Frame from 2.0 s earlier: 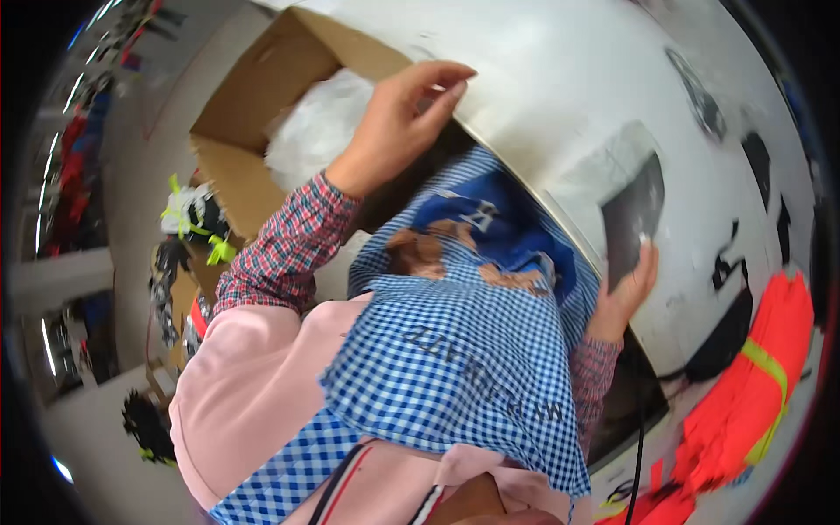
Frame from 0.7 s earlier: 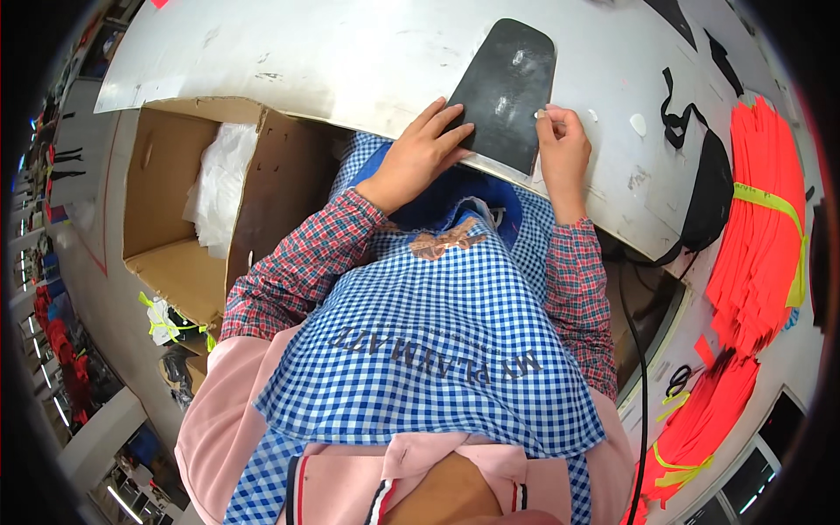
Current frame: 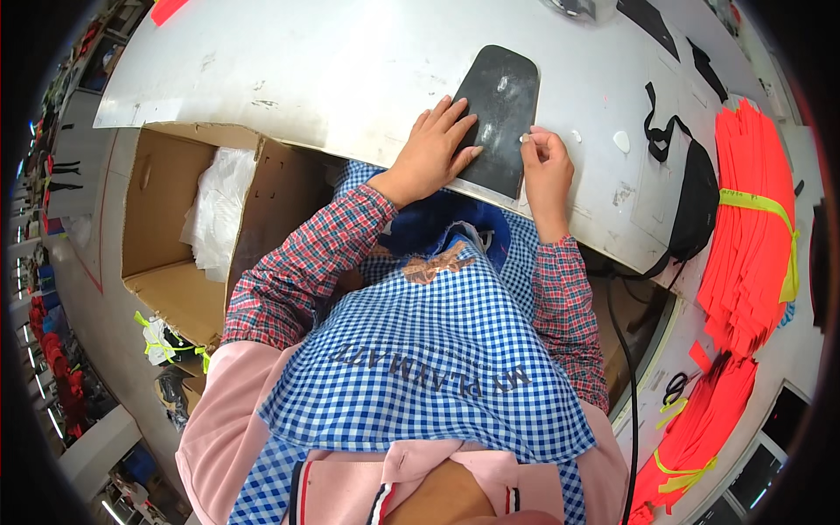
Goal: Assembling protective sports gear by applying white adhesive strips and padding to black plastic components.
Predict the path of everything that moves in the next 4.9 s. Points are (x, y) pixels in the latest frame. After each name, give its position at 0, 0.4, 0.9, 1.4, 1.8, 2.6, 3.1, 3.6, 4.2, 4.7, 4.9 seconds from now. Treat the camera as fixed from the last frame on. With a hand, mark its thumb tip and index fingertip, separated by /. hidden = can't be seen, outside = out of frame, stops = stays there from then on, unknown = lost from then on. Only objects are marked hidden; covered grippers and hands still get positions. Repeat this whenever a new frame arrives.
small white chalk piece: (525, 138) (527, 138) (529, 137) (523, 135) (529, 132) (488, 133) (494, 117) (505, 79) (526, 90) (527, 97) (515, 103)
right hand: (525, 139)/(528, 139) (528, 139)/(530, 138) (529, 138)/(531, 140) (525, 137)/(529, 136) (528, 134)/(532, 134) (493, 125)/(498, 130) (494, 117)/(498, 124) (504, 77)/(510, 85) (527, 89)/(533, 92) (529, 96)/(533, 100) (518, 104)/(521, 107)

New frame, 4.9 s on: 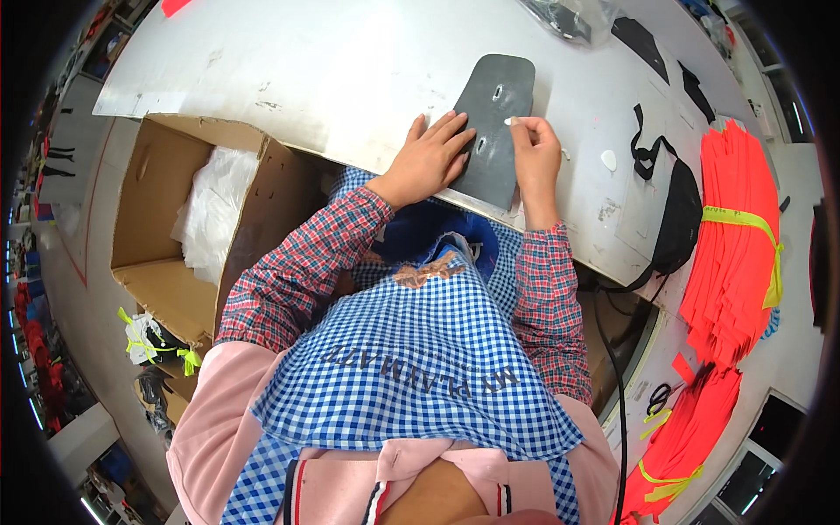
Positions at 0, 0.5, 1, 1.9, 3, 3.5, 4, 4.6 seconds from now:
black plastic template with two slots: (492, 127) (562, 135) (538, 162) (519, 166) (524, 161) (518, 157) (514, 162) (509, 166)
small white chalk piece: (509, 121) (580, 143) (565, 152) (533, 172) (537, 170) (529, 167) stops
translucent sheet with white stripe pattern: hidden (489, 138) (484, 134) (482, 128) (222, 210) (232, 190) stops
left hand: (462, 158)/(474, 130) (457, 172)/(462, 152) (458, 158)/(459, 152) (459, 169)/(465, 157) (227, 248)/(225, 237) unknown
right hand: (512, 122)/(515, 125) (581, 142)/(573, 138) (548, 169)/(541, 168) (536, 175)/(521, 163) stops

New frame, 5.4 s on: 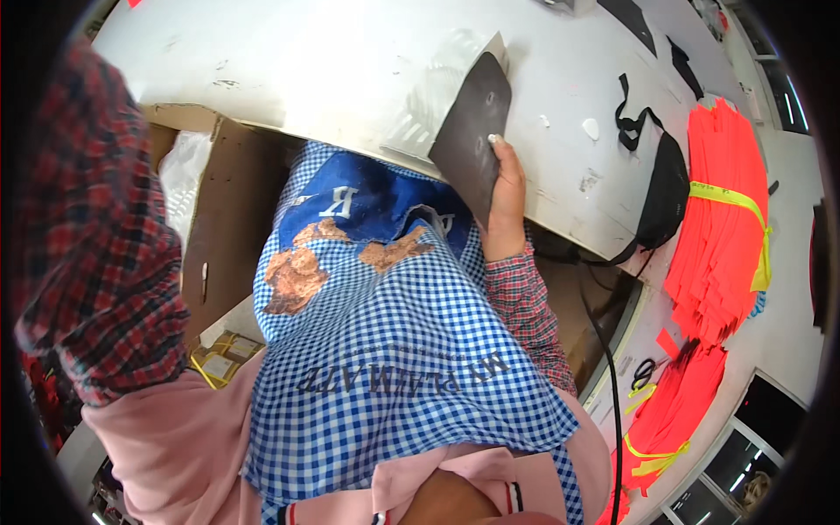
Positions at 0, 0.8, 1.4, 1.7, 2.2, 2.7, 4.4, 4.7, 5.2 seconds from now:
black plastic template with two slots: (472, 135) (476, 134) (470, 122) (463, 118) (456, 109) (460, 105) (456, 101) stops
small white chalk piece: (493, 138) (494, 142) (499, 125) (488, 115) (473, 108) (479, 106) (489, 102) stops
left hand: outside (423, 140)/(440, 104) (406, 132)/(422, 109) (401, 129)/(418, 95) (413, 125)/(413, 87) (416, 163)/(425, 121) stops
right hand: (498, 143)/(481, 137) (498, 144)/(484, 140) (505, 127)/(499, 126) (493, 114)/(490, 117) (477, 107)/(479, 112) (481, 105)/(483, 110) (490, 104)/(494, 104) stops

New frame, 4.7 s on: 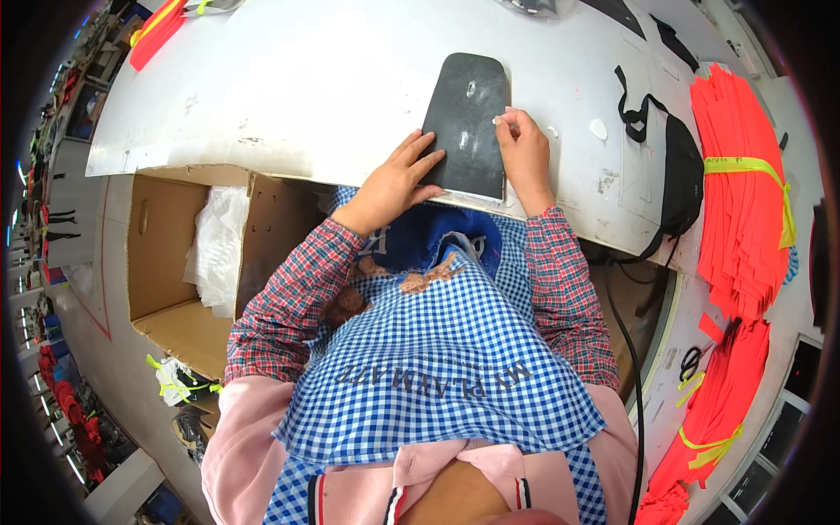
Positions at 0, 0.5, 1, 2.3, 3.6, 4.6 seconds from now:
small white chalk piece: (497, 119) (500, 118) (495, 119) (498, 130) (505, 135) (508, 179)
left hand: (439, 192)/(441, 151) (439, 193)/(442, 154) (439, 190)/(440, 155) (450, 136)/(432, 99) (454, 199)/(453, 154) (458, 193)/(450, 150)
right hand: (499, 122)/(503, 121) (500, 119)/(504, 118) (498, 121)/(502, 122) (499, 133)/(505, 135) (507, 138)/(509, 137) (510, 181)/(513, 182)

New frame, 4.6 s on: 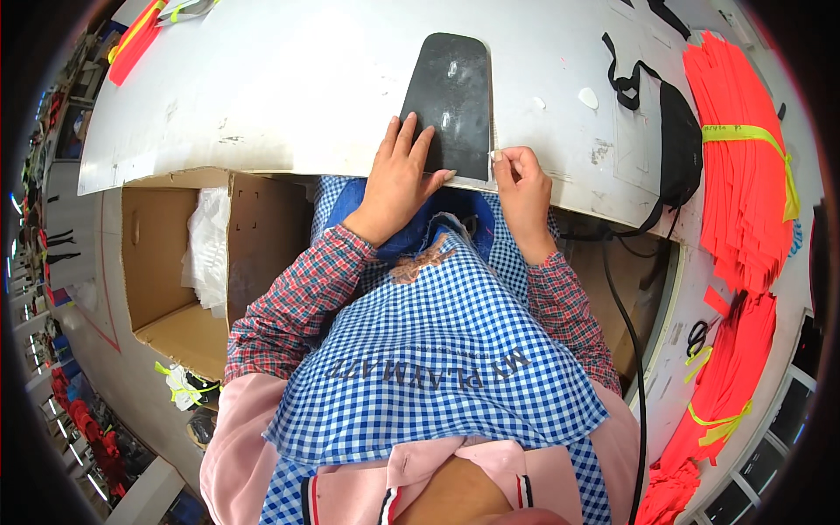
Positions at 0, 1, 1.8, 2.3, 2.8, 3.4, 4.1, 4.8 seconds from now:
small white chalk piece: (496, 155) (496, 155) (490, 128) (488, 128) (488, 128) (483, 89) (481, 90) (485, 111)
left hand: (444, 173)/(432, 129) (450, 173)/(433, 134) (430, 77)/(406, 49) (425, 80)/(413, 51) (422, 81)/(412, 52) (422, 81)/(411, 51) (418, 82)/(415, 49) (434, 107)/(433, 77)
right hand: (498, 156)/(502, 158) (496, 155)/(501, 158) (493, 131)/(496, 130) (491, 131)/(494, 128) (491, 129)/(493, 126) (486, 92)/(491, 92) (483, 94)/(489, 91) (488, 112)/(492, 116)

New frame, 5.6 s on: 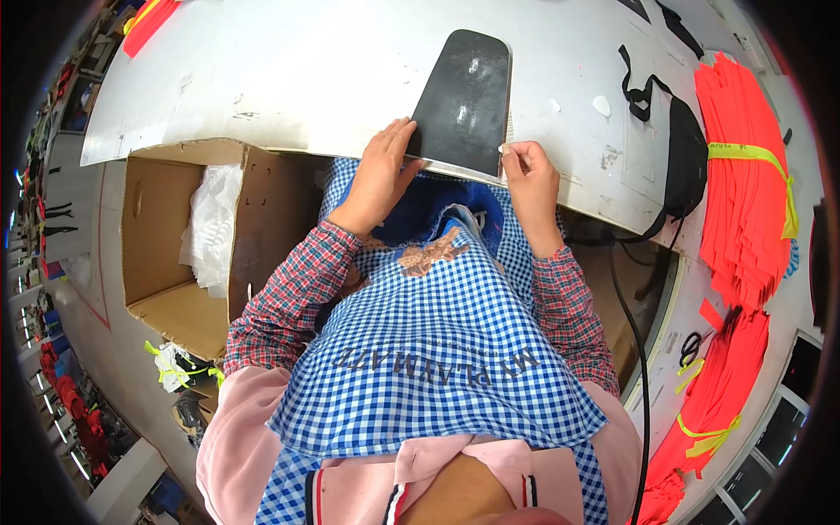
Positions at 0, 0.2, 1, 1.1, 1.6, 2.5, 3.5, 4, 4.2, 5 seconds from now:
small white chalk piece: (503, 148) (502, 147) (458, 123) (455, 120) (461, 94) (470, 34) (508, 76) (470, 107) stops
left hand: (418, 163)/(414, 124) (419, 164)/(415, 126) (412, 166)/(403, 127) (410, 164)/(399, 128) (409, 163)/(398, 135) (411, 164)/(401, 134) (432, 166)/(423, 128) (441, 93)/(450, 74) (443, 98)/(457, 77) (450, 101)/(459, 77)
right hand: (505, 150)/(507, 153) (506, 150)/(508, 153) (465, 126)/(471, 123) (460, 124)/(466, 121) (466, 95)/(472, 94) (472, 33)/(476, 36) (510, 76)/(514, 79) (473, 105)/(476, 112) stops

